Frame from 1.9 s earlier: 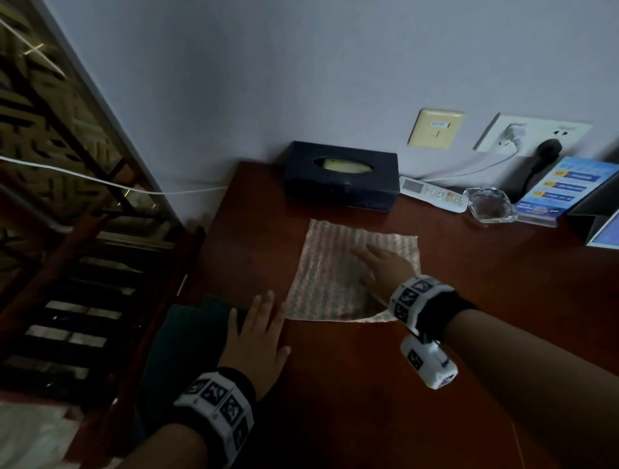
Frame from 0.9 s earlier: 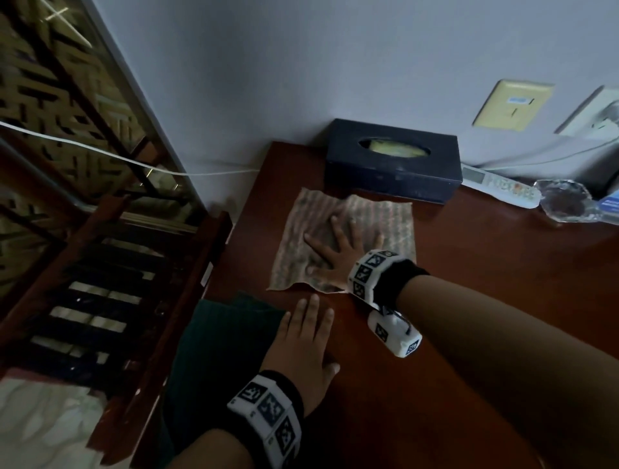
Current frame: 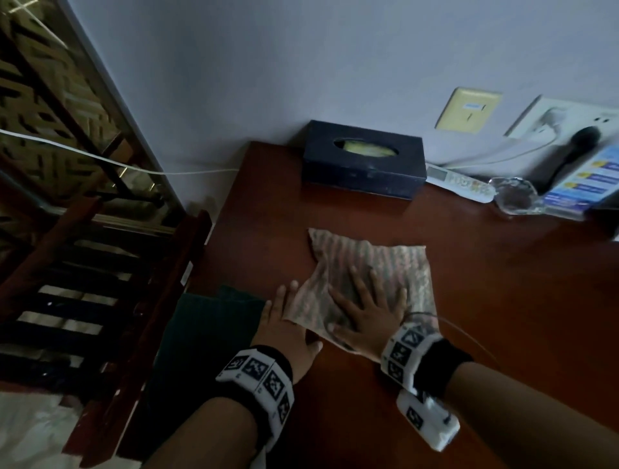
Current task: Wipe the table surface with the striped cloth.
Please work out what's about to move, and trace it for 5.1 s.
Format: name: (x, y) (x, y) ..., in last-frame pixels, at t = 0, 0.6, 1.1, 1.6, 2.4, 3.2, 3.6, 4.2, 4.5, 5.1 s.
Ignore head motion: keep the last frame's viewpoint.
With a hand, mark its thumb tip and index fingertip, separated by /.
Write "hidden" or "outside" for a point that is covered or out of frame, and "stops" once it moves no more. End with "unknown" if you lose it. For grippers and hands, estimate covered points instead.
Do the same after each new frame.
striped cloth: (366, 293) (372, 313) (371, 297) (375, 302) (377, 418) (426, 436) (418, 369) (423, 235) (426, 270) (437, 422)
left hand: (320, 336)/(309, 288) (378, 319)/(379, 282) (384, 313)/(357, 263) (321, 347)/(312, 297) (334, 319)/(329, 284) (361, 351)/(339, 291) (354, 346)/(340, 292) stops
right hand: (330, 327)/(329, 286) (391, 315)/(401, 278) (399, 315)/(404, 282) (348, 310)/(349, 270) outside/(341, 394) outside/(390, 406) (373, 386)/(385, 326) (391, 238)/(413, 207) (391, 281)/(412, 245) (388, 468)/(406, 386)

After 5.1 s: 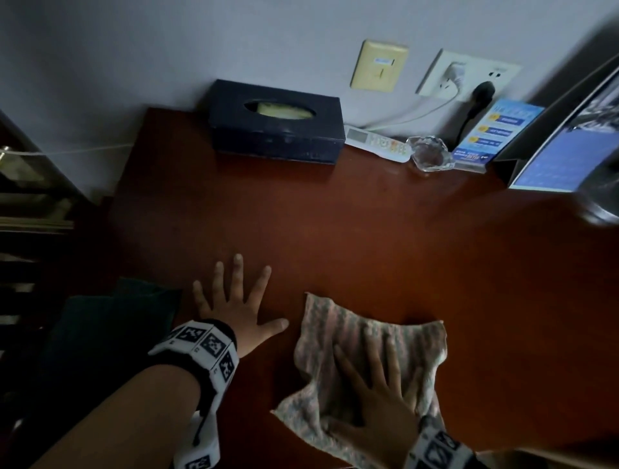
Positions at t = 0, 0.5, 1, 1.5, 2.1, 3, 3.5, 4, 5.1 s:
striped cloth: (366, 377) (347, 304) (357, 203) (386, 225) (370, 331) (393, 402) (436, 384) (425, 312) (423, 216)
left hand: (289, 319)/(265, 267) (284, 319)/(266, 267) (290, 321)/(268, 266) (291, 321)/(268, 266) (289, 319)/(266, 265) (331, 317)/(311, 279) (352, 327)/(329, 279) stops
right hand: (322, 432)/(336, 349) (302, 322)/(319, 265) (323, 207)/(354, 181) (349, 234)/(375, 201) (333, 362)/(346, 297) outside/(353, 398) (391, 410)/(399, 344) (383, 325)/(395, 277) (385, 226)/(396, 195)

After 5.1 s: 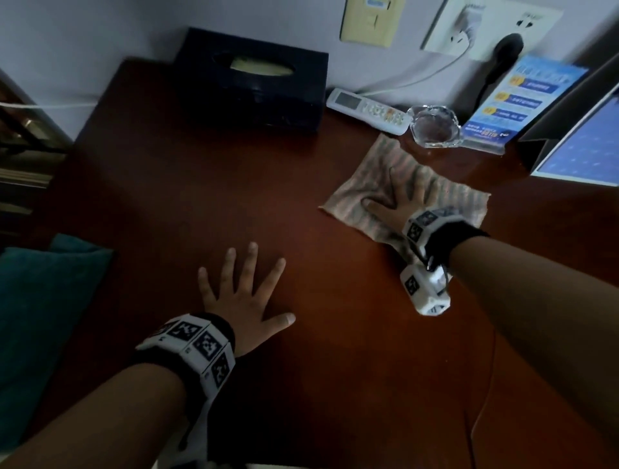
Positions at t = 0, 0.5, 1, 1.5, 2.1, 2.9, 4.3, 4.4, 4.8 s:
striped cloth: (406, 198) (401, 235) (451, 191) (395, 269) (378, 368) (279, 267) (433, 380) (443, 387) (436, 392)
left hand: (296, 317)/(282, 260) (298, 316)/(283, 260) (298, 318)/(283, 261) (298, 313)/(284, 259) (399, 387)/(405, 331) (326, 303)/(280, 229) (483, 450)/(458, 341) (499, 448)/(473, 348) (381, 266)/(379, 245)
right hand: (356, 206)/(381, 173) (358, 246)/(377, 200) (405, 184)/(430, 161) (343, 287)/(375, 237) (446, 348)/(433, 319) (470, 350)/(482, 307) (482, 348)/(482, 309) (486, 348)/(486, 306) (381, 410)/(384, 353)

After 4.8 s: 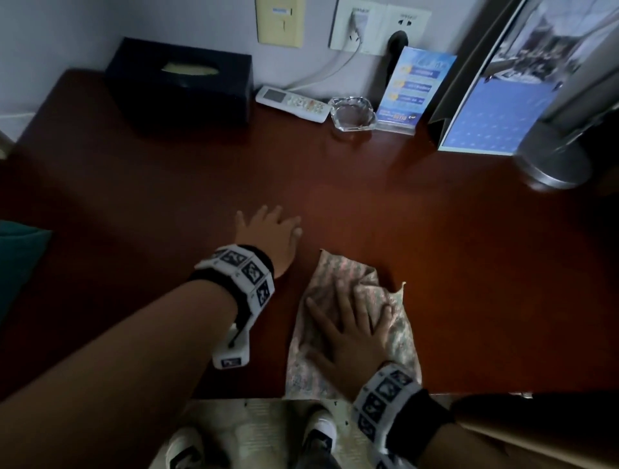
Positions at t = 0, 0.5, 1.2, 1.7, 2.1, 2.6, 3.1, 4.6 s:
striped cloth: (350, 329) (438, 327) (424, 310) (369, 253) (395, 183) (370, 209) (404, 166) (404, 350)
left hand: (296, 225)/(300, 211) (319, 240)/(313, 212) (319, 242)/(314, 214) (319, 242)/(315, 213) (319, 243)/(316, 212) (319, 244)/(311, 219) (319, 244)/(316, 213) (340, 249)/(333, 219)
right hand: (301, 347)/(308, 304) (390, 334)/(405, 289) (376, 321)/(387, 279) (322, 260)/(334, 225) (354, 181)/(370, 159) (324, 210)/(338, 181) (368, 163)/(386, 143) (352, 385)/(357, 337)

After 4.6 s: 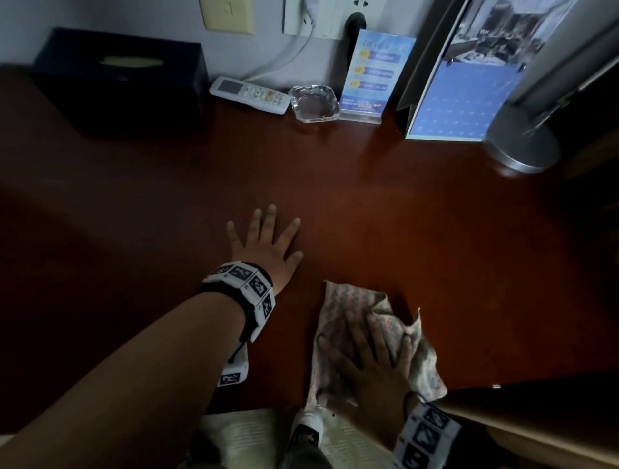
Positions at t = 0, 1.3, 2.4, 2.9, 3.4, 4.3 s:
striped cloth: (369, 350) (376, 250) (425, 310) (411, 236) (396, 212) (430, 194)
left hand: (301, 249)/(294, 217) (307, 250)/(300, 219) (332, 223)/(322, 194) (335, 227)/(322, 196) stops
right hand: (315, 390)/(323, 338) (329, 252)/(346, 217) (378, 336)/(386, 277) (362, 239)/(380, 204) (348, 218)/(361, 179) (385, 186)/(406, 167)

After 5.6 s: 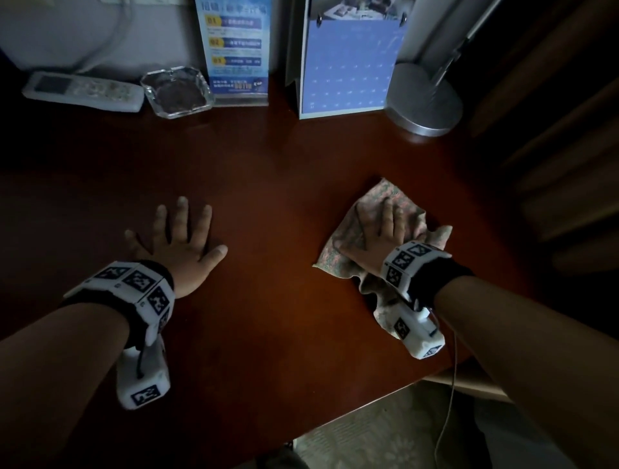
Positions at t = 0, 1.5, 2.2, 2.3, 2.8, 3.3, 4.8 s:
striped cloth: (382, 242) (317, 183) (269, 255) (270, 271) (189, 302) (296, 313) (416, 251)
left hand: (228, 244)/(208, 207) (227, 241)/(208, 206) (187, 240)/(183, 205) (232, 246)/(227, 209) (204, 348)/(167, 277) (324, 377)/(311, 293) (343, 269)/(317, 225)
right hand: (333, 242)/(361, 201) (265, 192)/(282, 151) (211, 302)/(199, 249) (210, 307)/(203, 259) (385, 269)/(382, 232) (385, 268)/(381, 231) (369, 270)/(383, 214)

